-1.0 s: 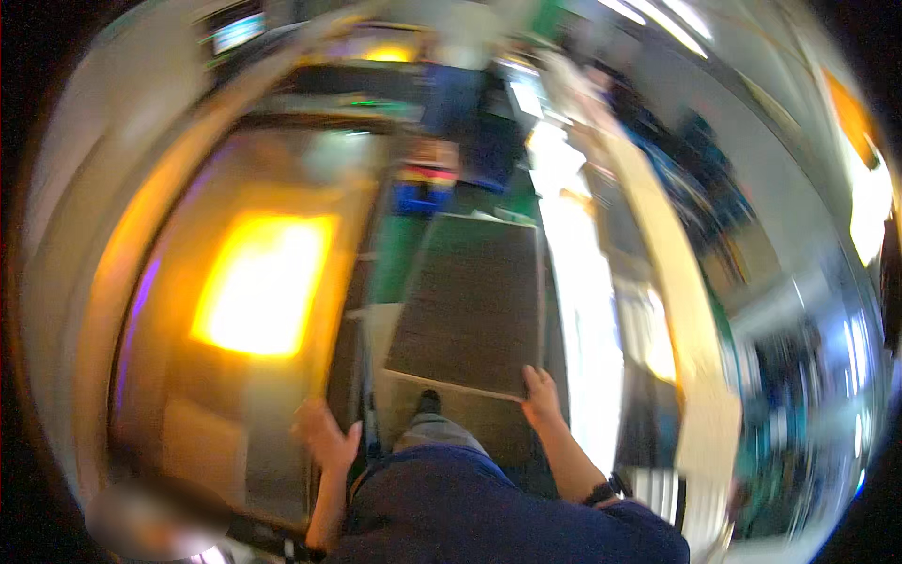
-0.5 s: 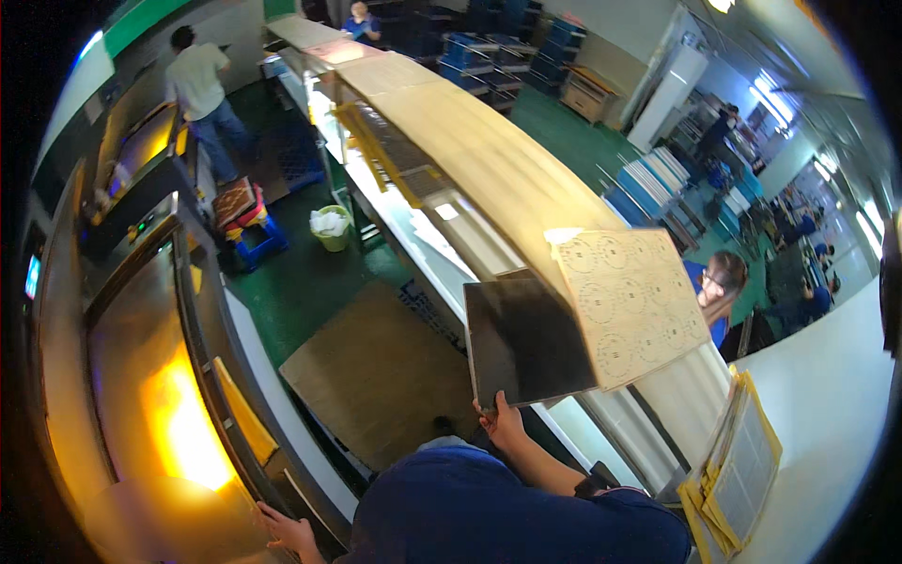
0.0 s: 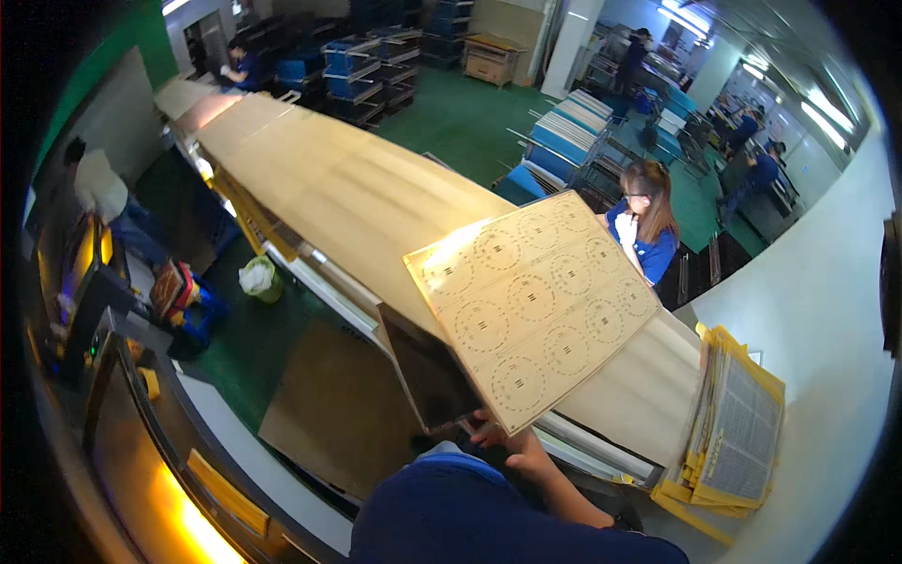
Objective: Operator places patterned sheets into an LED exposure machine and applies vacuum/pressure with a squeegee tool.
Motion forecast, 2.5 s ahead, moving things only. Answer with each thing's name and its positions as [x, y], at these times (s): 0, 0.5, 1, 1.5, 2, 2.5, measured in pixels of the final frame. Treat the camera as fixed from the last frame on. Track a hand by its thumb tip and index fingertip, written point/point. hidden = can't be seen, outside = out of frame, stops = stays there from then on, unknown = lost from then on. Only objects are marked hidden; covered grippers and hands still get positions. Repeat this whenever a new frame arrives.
dark rectangular sheet: [430, 374] [450, 394] hidden hidden hidden hidden
cream sheet with circular patterns: [533, 306] [400, 286] [205, 549] outside outside outside
left hand: outside/[262, 562] [301, 544]/[260, 537] outside outside outside outside
right hand: [497, 445]/[480, 430] [349, 405]/[339, 398] [252, 519]/[256, 524] unknown

